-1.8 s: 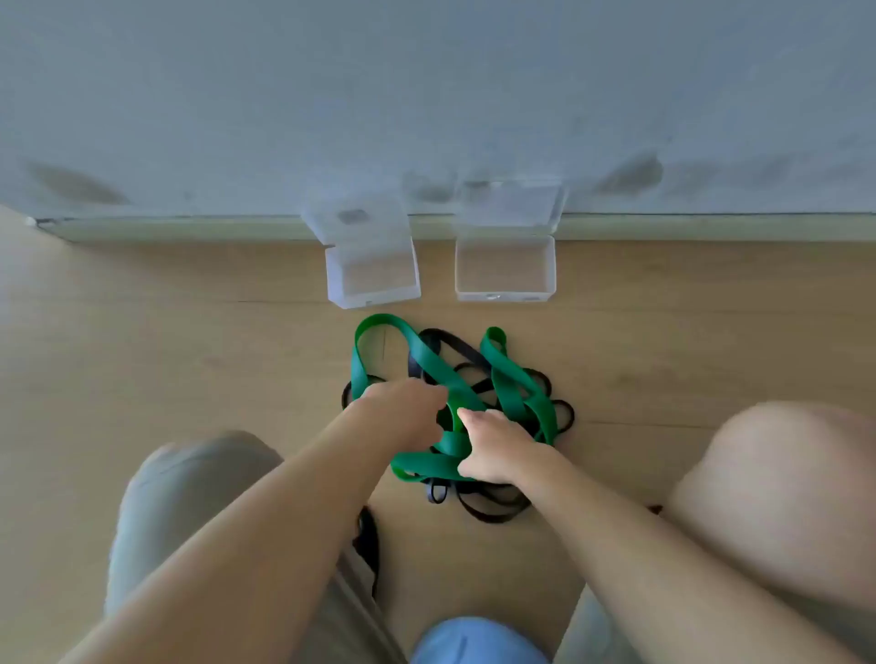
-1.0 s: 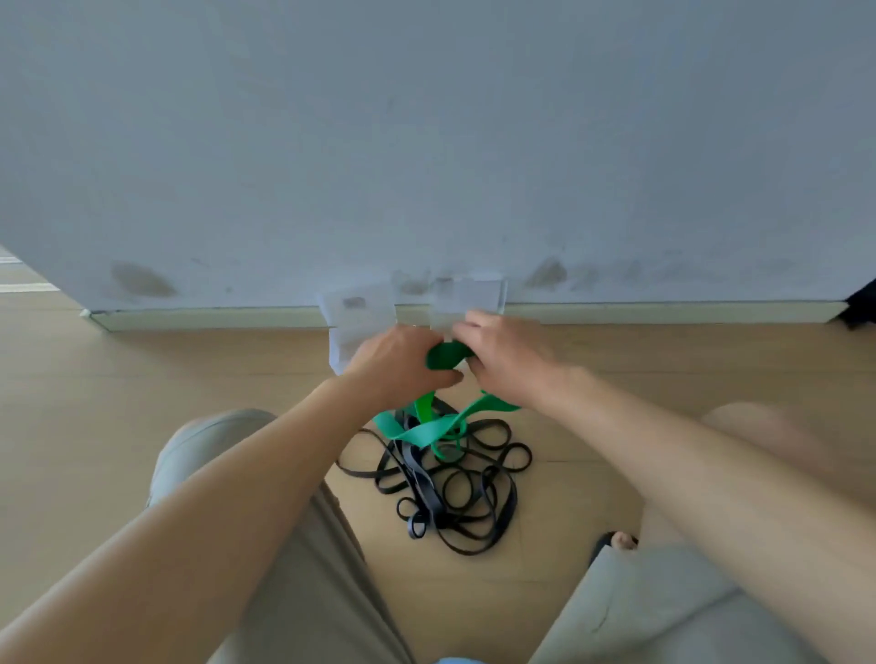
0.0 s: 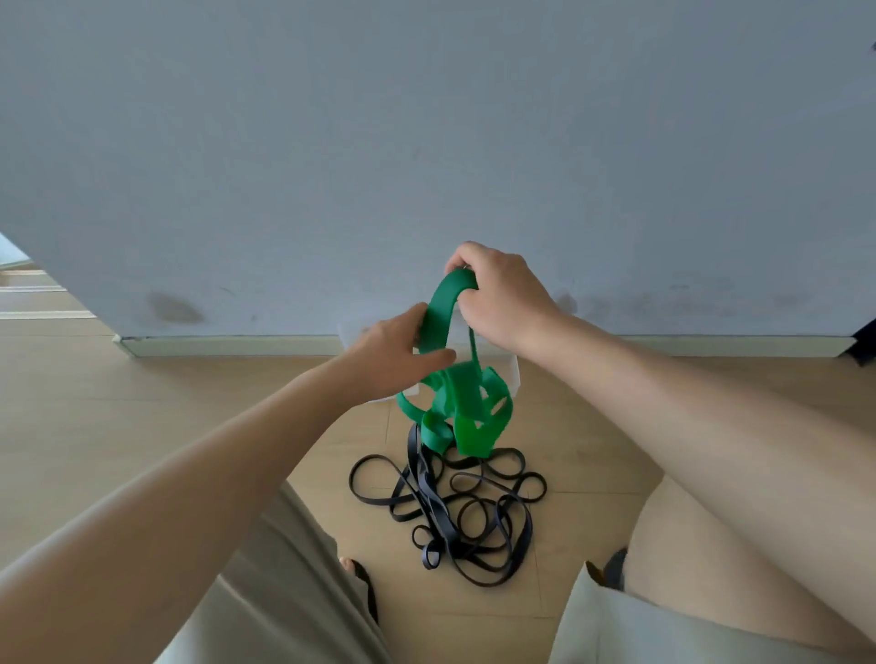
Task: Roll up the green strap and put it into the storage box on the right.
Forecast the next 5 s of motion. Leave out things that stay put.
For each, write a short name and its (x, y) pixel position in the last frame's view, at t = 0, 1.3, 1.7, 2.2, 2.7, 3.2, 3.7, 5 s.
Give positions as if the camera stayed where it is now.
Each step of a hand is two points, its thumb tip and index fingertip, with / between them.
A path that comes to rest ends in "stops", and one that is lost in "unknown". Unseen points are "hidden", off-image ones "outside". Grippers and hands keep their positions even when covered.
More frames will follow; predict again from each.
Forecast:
green elastic strap: (463, 383) (454, 379) (429, 344) (417, 306) (450, 324) (447, 332) (432, 340) (438, 317)
left hand: (456, 353)/(434, 345) (474, 354)/(474, 319) (429, 283)/(437, 302) (399, 256)/(408, 271) (427, 338)/(413, 306) (472, 355)/(468, 311) (437, 332)/(432, 333) (430, 316)/(399, 323)
right hand: (479, 293)/(452, 281) (456, 285)/(449, 269) (441, 316)/(439, 253) (439, 336)/(455, 344) (477, 276)/(480, 285) (457, 286)/(474, 260) (465, 301)/(456, 265) (532, 295)/(513, 295)

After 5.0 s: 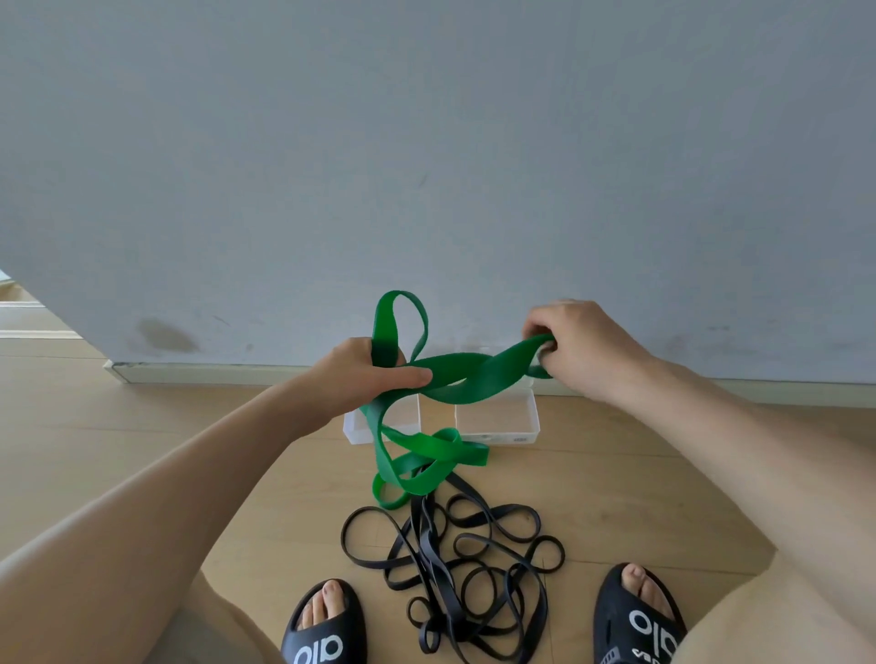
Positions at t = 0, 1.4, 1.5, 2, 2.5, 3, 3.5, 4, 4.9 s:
green elastic strap: (441, 375) (423, 370) (425, 365) (428, 433) (454, 371) (431, 434) (444, 415) (417, 389) (464, 441)
left hand: (431, 374)/(393, 382) (405, 352)/(383, 372) (407, 354)/(384, 376) (417, 408)/(389, 337) (433, 393)/(404, 380) (409, 336)/(402, 340) (471, 425)/(459, 350) (415, 287)/(415, 310) (395, 399)/(409, 364)
right hand: (553, 350)/(531, 350) (558, 376)/(522, 370) (562, 363)/(530, 362) (498, 406)/(476, 393) (493, 393)/(475, 373) (469, 352)/(480, 346) (432, 356)/(435, 331) (393, 440)/(400, 423) (411, 403)/(404, 382)

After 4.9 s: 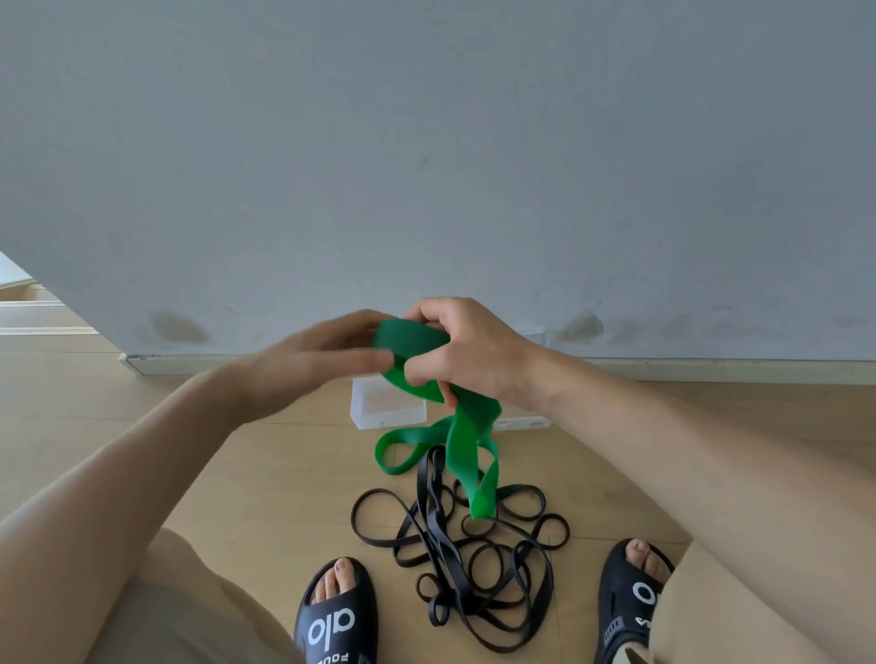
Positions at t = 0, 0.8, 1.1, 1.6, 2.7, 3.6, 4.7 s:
green elastic strap: (465, 408) (404, 303) (401, 376) (399, 320) (418, 302) (441, 313) (414, 308)
left hand: (397, 367)/(411, 337) (349, 344)/(329, 333) (409, 408)/(415, 358) (400, 340)/(377, 344) (391, 334)/(392, 319) (417, 345)/(413, 329) (365, 340)/(366, 335)
right hand: (414, 372)/(406, 353) (439, 358)/(432, 324) (430, 359)/(402, 320) (412, 409)/(409, 371) (460, 317)/(464, 292) (463, 316)/(459, 286) (498, 342)/(485, 341)

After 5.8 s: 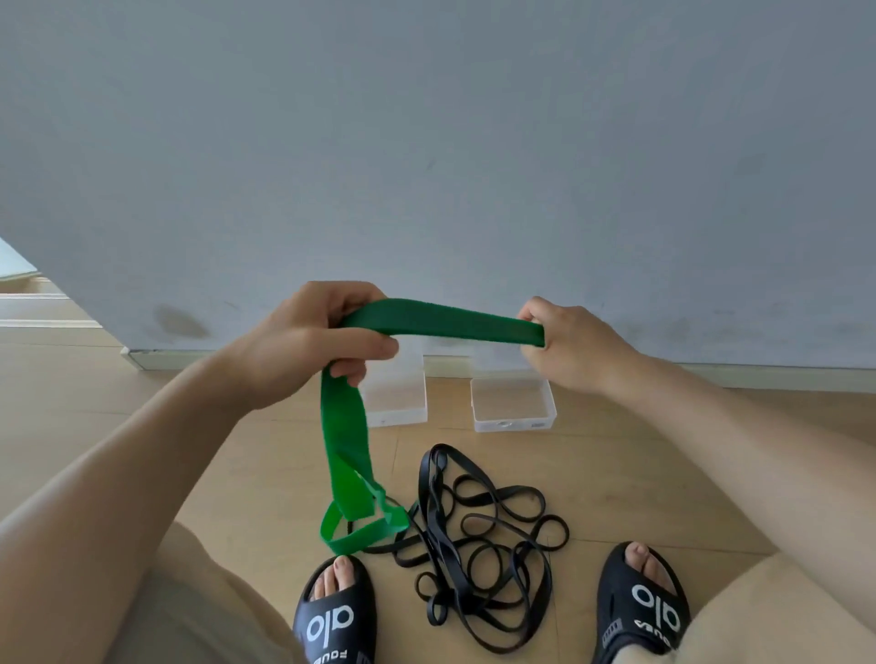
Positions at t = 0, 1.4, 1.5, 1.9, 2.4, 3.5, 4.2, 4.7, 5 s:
green elastic strap: (390, 322) (390, 332) (393, 334) (353, 465) (334, 471) (446, 467) (455, 456) (462, 448) (465, 449)
left hand: (394, 352)/(381, 346) (376, 315)/(324, 328) (378, 319)/(328, 333) (408, 340)/(371, 354) (400, 410)/(371, 415) (470, 352)/(454, 328) (460, 333)/(452, 314) (453, 333)/(439, 310) (457, 326)/(443, 295)
right hand: (534, 338)/(521, 335) (553, 375)/(514, 335) (545, 380)/(517, 335) (561, 313)/(560, 289) (523, 342)/(512, 324) (457, 312)/(465, 303) (451, 303)/(467, 296) (448, 306)/(465, 304) (451, 289)/(455, 287)

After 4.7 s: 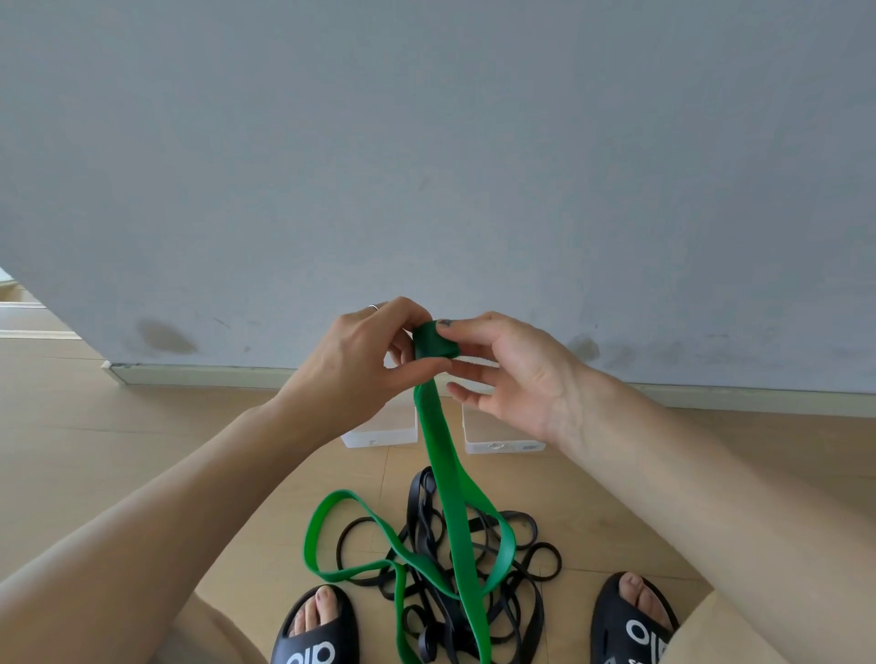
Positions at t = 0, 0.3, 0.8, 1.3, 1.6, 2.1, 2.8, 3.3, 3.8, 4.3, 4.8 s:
green elastic strap: (449, 486) (452, 487) (448, 484) (454, 484) (466, 482) (455, 483) (438, 479) (441, 483) (438, 487) (463, 490) (505, 495)
left hand: (442, 361)/(427, 337) (446, 355)/(432, 322) (437, 351)/(422, 331) (440, 364)/(431, 336) (452, 354)/(431, 332) (442, 360)/(430, 332) (428, 350)/(420, 322) (439, 351)/(418, 328) (425, 356)/(420, 334) (410, 368)/(412, 342) (426, 381)/(422, 354)
right hand: (436, 334)/(454, 333) (439, 317)/(444, 315) (441, 321)/(434, 347) (424, 339)/(436, 354) (420, 331)/(428, 338) (426, 339)/(426, 343) (420, 322)/(414, 322) (423, 332)/(423, 333) (413, 330)/(402, 336) (404, 335)/(391, 373) (415, 347)/(409, 394)

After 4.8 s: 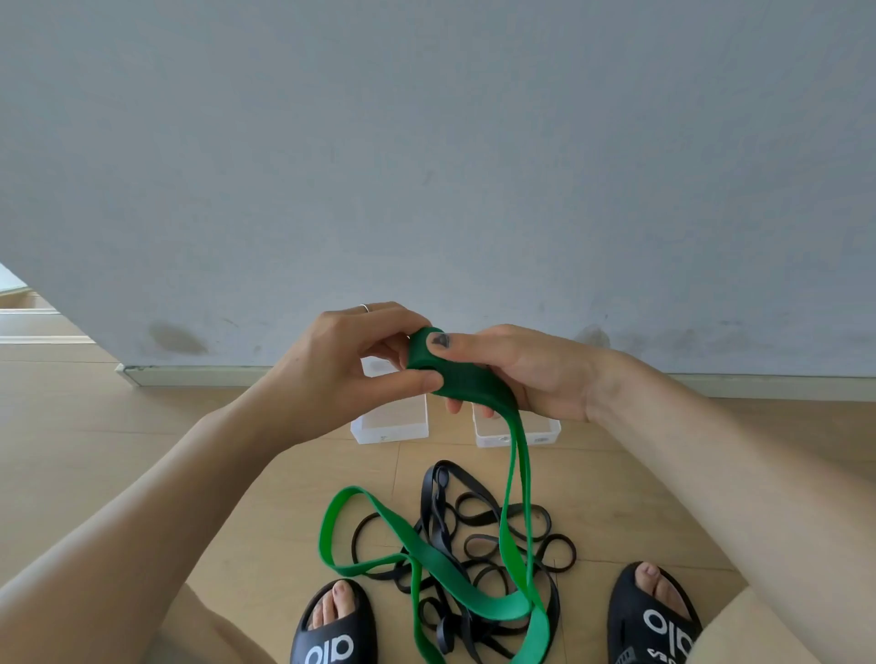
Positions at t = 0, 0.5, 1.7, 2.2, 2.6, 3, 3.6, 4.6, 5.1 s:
green elastic strap: (521, 486) (543, 491) (496, 480) (461, 487) (506, 483) (519, 484) (491, 481) (490, 496) (485, 497)
left hand: (439, 374)/(433, 347) (431, 393)/(433, 367) (425, 368)/(411, 341) (425, 352)/(410, 377) (425, 358)/(419, 371) (424, 372)/(431, 365) (431, 359)/(431, 349) (454, 393)/(453, 379) (455, 407)/(447, 386)
right hand: (427, 340)/(421, 388) (428, 366)/(438, 391) (418, 345)/(448, 354) (408, 376)/(420, 353) (431, 318)/(425, 372) (429, 350)/(420, 373) (431, 349)/(419, 369) (414, 365)/(417, 404) (410, 366)/(422, 391)

